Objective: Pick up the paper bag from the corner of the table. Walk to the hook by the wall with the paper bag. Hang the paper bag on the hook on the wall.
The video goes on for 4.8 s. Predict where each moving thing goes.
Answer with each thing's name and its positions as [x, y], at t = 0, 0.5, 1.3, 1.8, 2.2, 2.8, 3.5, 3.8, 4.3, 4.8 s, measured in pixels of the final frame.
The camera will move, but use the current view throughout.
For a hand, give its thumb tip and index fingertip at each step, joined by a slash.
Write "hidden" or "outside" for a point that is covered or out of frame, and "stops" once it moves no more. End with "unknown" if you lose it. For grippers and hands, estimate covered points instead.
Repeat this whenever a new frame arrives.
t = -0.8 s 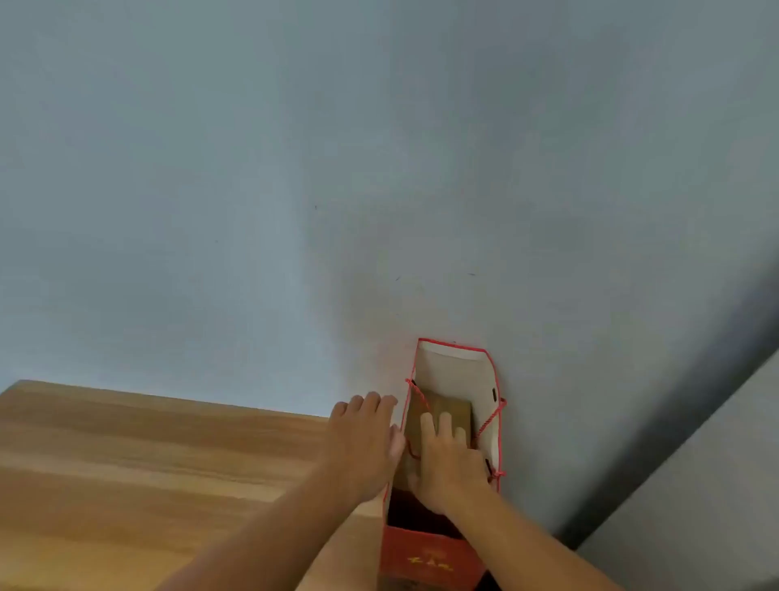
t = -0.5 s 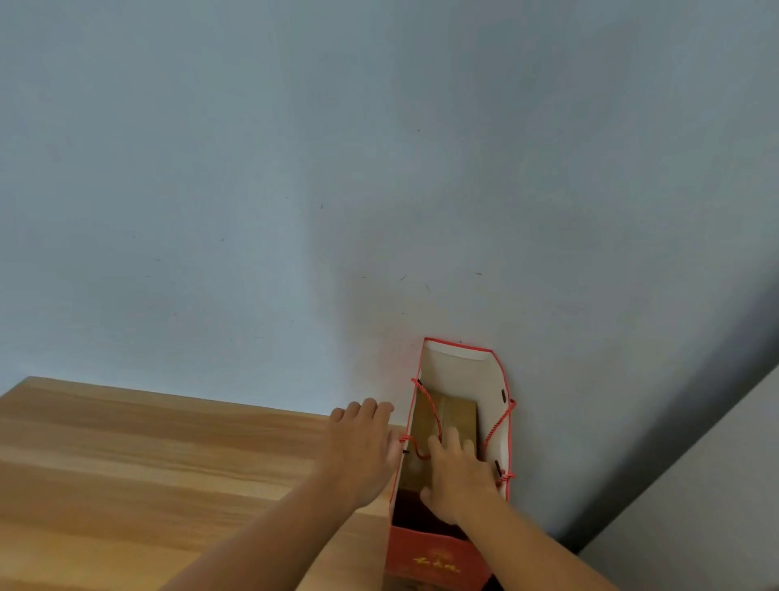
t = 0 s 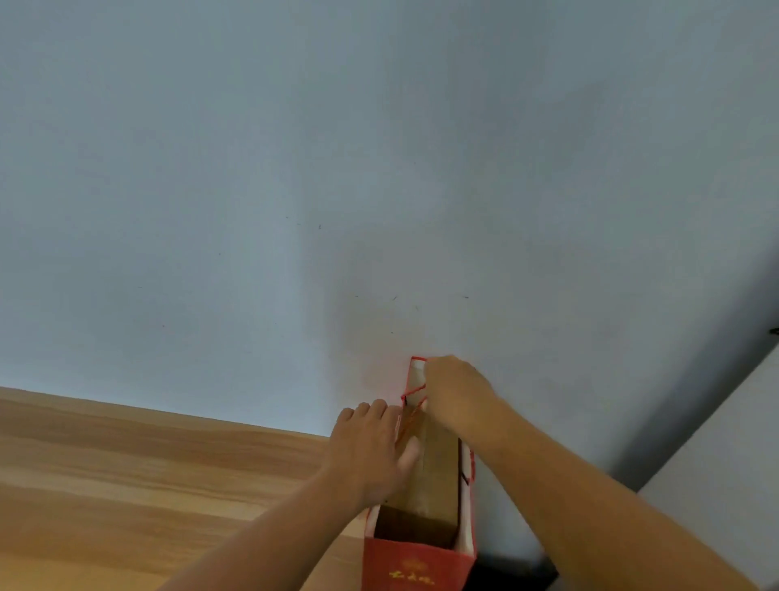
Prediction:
red paper gift bag: [422, 500] [389, 482] outside hidden hidden hidden outside outside outside outside
left hand: [421, 432]/[403, 412] [401, 384]/[393, 391] outside unknown
right hand: [427, 394]/[425, 387] [401, 368]/[412, 363] outside unknown

